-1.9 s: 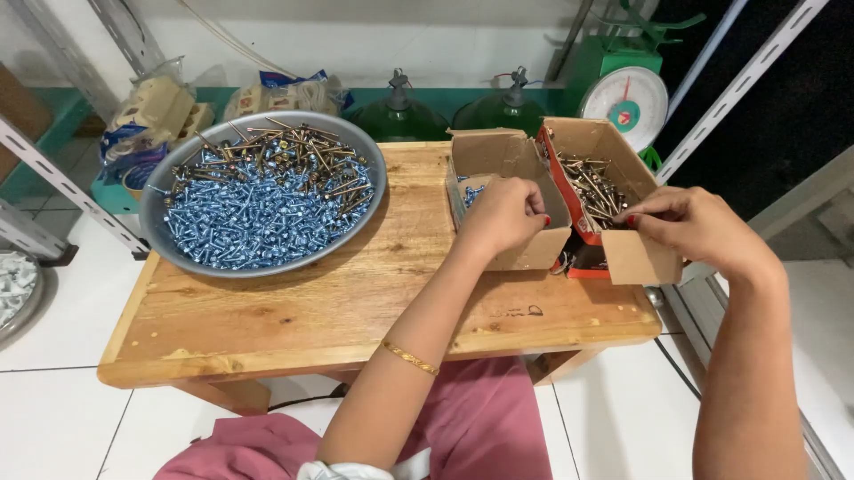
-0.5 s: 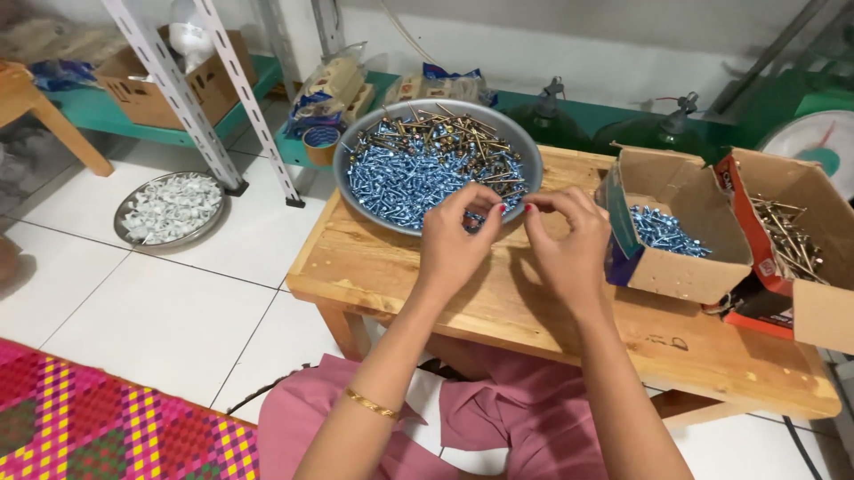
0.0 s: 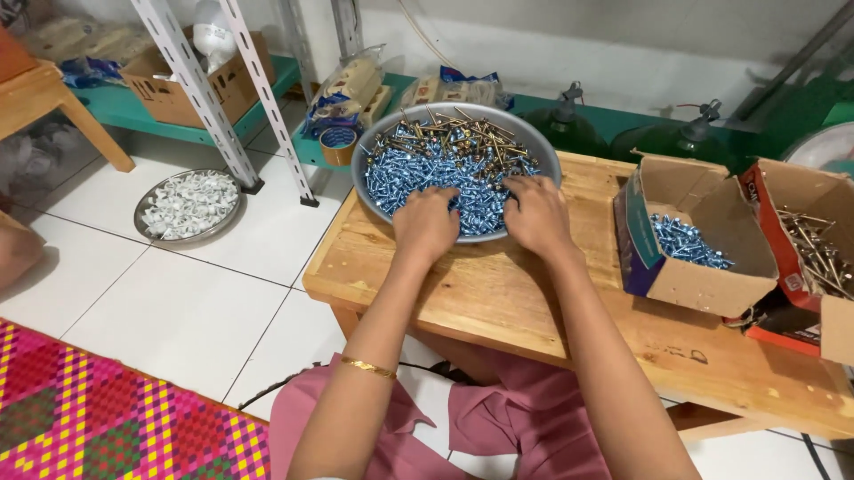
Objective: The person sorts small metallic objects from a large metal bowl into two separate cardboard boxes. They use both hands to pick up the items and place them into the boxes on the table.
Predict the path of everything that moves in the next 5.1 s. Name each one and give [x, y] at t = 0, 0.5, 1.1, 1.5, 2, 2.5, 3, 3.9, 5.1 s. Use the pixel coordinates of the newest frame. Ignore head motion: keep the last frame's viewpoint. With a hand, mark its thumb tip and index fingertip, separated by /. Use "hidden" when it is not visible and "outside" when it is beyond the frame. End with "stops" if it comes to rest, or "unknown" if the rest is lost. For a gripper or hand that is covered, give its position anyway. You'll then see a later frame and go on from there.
short blue screw: hidden hidden hidden hidden hidden hidden [450, 190] [453, 190] [798, 207]
long bronze screw: hidden hidden hidden hidden hidden [489, 189] [474, 191] [477, 196] [824, 223]
left hand: [452, 213]/[458, 197] [449, 216]/[454, 208] [450, 217]/[455, 209] [448, 216]/[454, 210] [451, 216]/[462, 209] [454, 217]/[462, 211] [449, 196]/[449, 188] [453, 192]/[452, 190] [788, 214]/[785, 211]
right hand: [512, 202]/[502, 184] [509, 205]/[499, 198] [507, 208]/[502, 203] [492, 190]/[484, 177] [495, 188]/[490, 175] [485, 193]/[472, 173] [481, 205]/[474, 190] [479, 213]/[478, 198] [823, 245]/[830, 230]

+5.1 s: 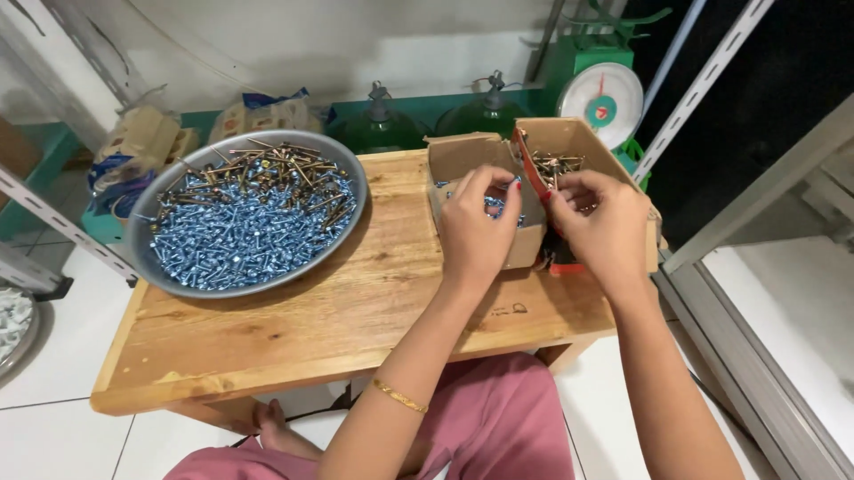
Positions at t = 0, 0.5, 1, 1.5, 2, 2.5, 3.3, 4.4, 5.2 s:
short blue screw: [518, 179] [499, 174] [494, 180] hidden hidden hidden hidden hidden hidden
long bronze screw: [551, 183] [576, 175] [576, 177] hidden hidden hidden hidden hidden hidden
left hand: [514, 186]/[510, 185] [498, 181]/[498, 176] [493, 184]/[493, 179] [502, 185]/[498, 181] [492, 183]/[488, 180] [483, 192]/[478, 185] [455, 193]/[451, 179] [257, 250]/[260, 239] [257, 256]/[263, 243]
right hand: [556, 200]/[557, 187] [579, 193]/[582, 186] [580, 193]/[582, 186] [583, 192]/[582, 179] [579, 191]/[578, 184] [582, 191]/[577, 185] [567, 184]/[565, 177] [302, 235]/[286, 222] [330, 226]/[317, 213]

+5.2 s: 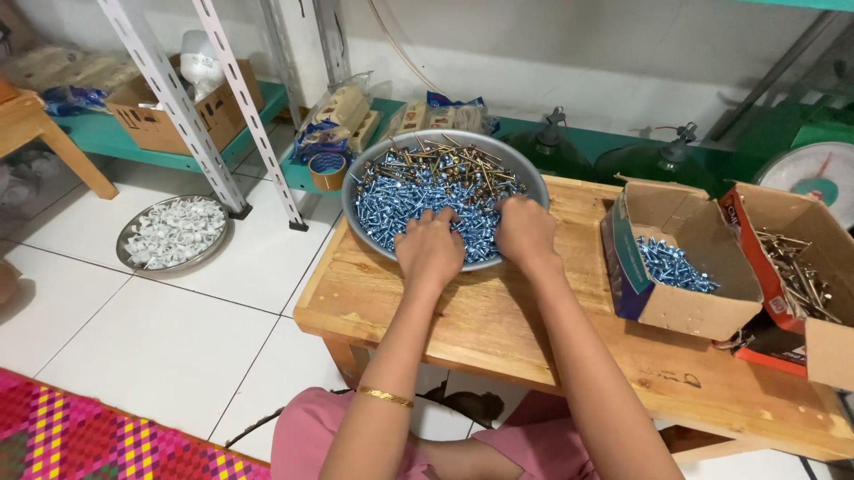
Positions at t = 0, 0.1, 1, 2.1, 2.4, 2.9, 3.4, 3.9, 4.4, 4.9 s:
short blue screw: hidden hidden hidden [438, 208] [443, 210] [457, 211] [570, 223] [732, 219] hidden hidden
long bronze screw: hidden hidden hidden [477, 225] [479, 228] [503, 221] [603, 225] [778, 228] outside [851, 274]
left hand: [452, 235]/[455, 224] [453, 234]/[455, 227] [441, 230]/[445, 220] [435, 212]/[437, 204] [440, 214]/[441, 208] [456, 217]/[458, 212] [565, 230]/[566, 224] [721, 225]/[727, 219] [745, 247]/[746, 245] [728, 257]/[731, 261]
right hand: [510, 225]/[499, 210] [510, 224]/[496, 209] [503, 218]/[496, 211] [482, 242]/[478, 225] [484, 247]/[482, 230] [504, 246]/[505, 229] [602, 252]/[604, 234] [770, 260]/[777, 239] outside outside

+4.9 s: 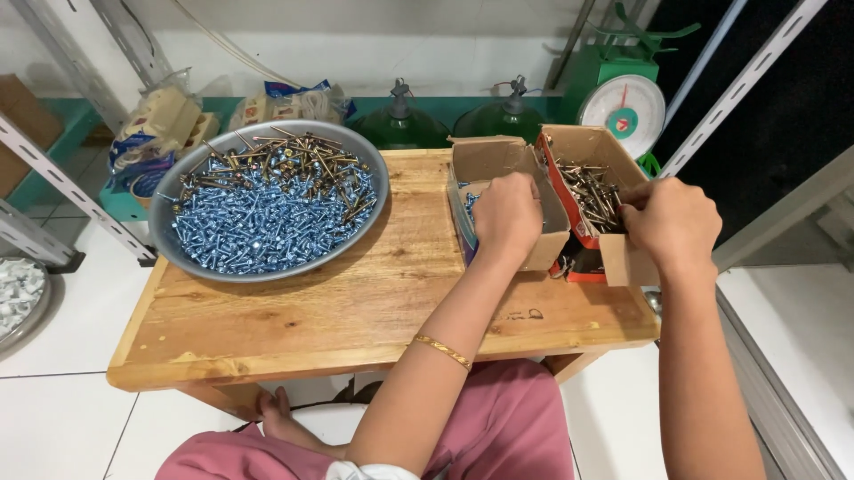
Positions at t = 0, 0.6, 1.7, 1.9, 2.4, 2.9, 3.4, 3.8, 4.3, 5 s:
long bronze screw: hidden hidden hidden hidden hidden hidden hidden hidden [321, 213] [304, 216]
left hand: [526, 204]/[531, 207] [543, 182]/[543, 177] [312, 205]/[309, 187] [277, 219]/[266, 198] [288, 237]/[291, 225] [284, 239]/[300, 224] [284, 238]/[287, 231] [281, 237]/[282, 230] [286, 234]/[285, 231] [266, 236]/[271, 224]
right hand: [634, 214]/[632, 203] [637, 195]/[638, 189] [384, 205]/[379, 196] [344, 210]/[333, 203] [345, 220]/[324, 206] [349, 221]/[326, 207] [347, 220]/[329, 211] [332, 219]/[330, 211] [337, 216]/[339, 211] [328, 227]/[328, 223]

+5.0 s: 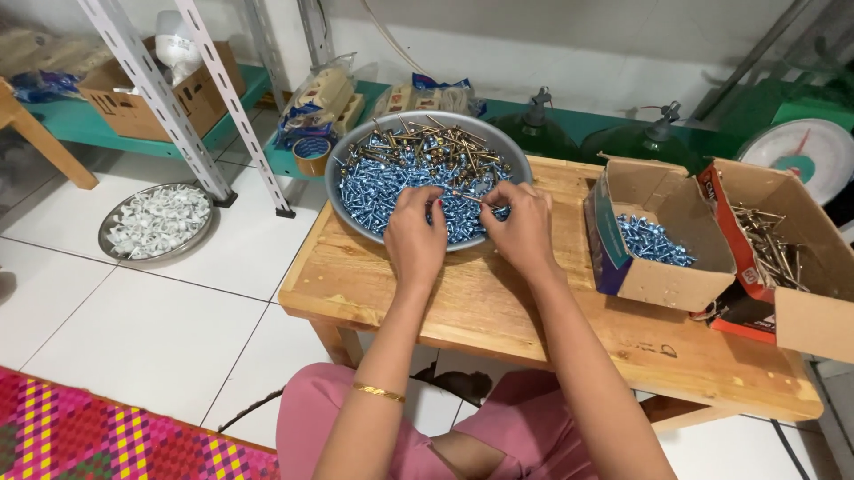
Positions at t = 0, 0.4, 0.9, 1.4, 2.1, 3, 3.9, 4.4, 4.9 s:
short blue screw: hidden [436, 206] [436, 210] [427, 196] [533, 180] [723, 203] hidden hidden hidden
long bronze screw: [466, 196] [463, 201] [465, 204] [459, 202] [563, 181] [793, 221] hidden hidden hidden
left hand: [435, 208]/[441, 198] [434, 214]/[438, 203] [434, 218]/[439, 212] [426, 206]/[429, 192] [530, 193]/[531, 179] [711, 212]/[724, 201] [707, 232]/[690, 226] [743, 204]/[735, 206] [697, 196]/[686, 202]
right hand: [485, 211]/[487, 207] [477, 220]/[473, 201] [471, 224]/[466, 203] [472, 225]/[467, 204] [567, 209]/[564, 188] [803, 242]/[803, 223] [814, 254]/[810, 239] [838, 245]/[847, 227] [739, 215]/[738, 202]

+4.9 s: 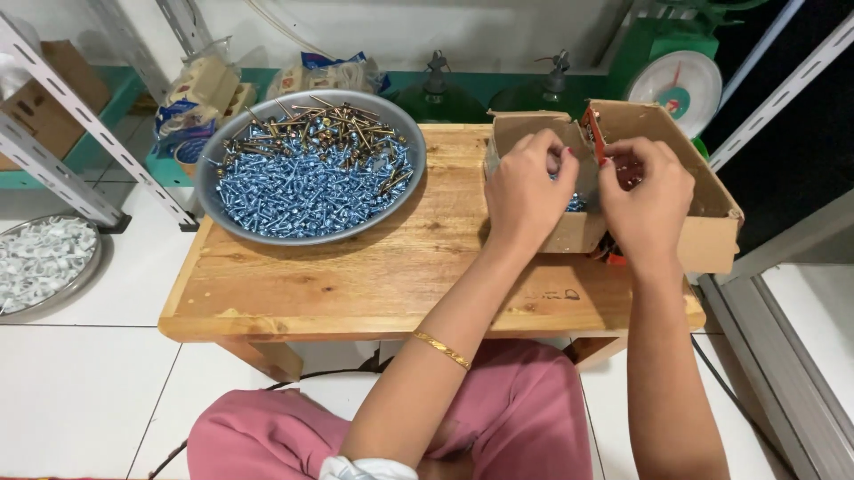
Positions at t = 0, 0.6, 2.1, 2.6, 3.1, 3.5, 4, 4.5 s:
left hand: [565, 155]/[559, 163] [486, 159]/[488, 164] [318, 207]/[322, 200] [326, 209]/[319, 199] [316, 212]/[316, 207] [312, 217]/[316, 209] [308, 216]/[315, 193] [317, 216]/[316, 198]
right hand: [611, 168]/[607, 157] [537, 183]/[534, 172] [373, 198]/[361, 189] [390, 202]/[368, 175] [386, 205]/[366, 180] [373, 204]/[355, 188] [367, 209]/[355, 203] [366, 211]/[356, 204]

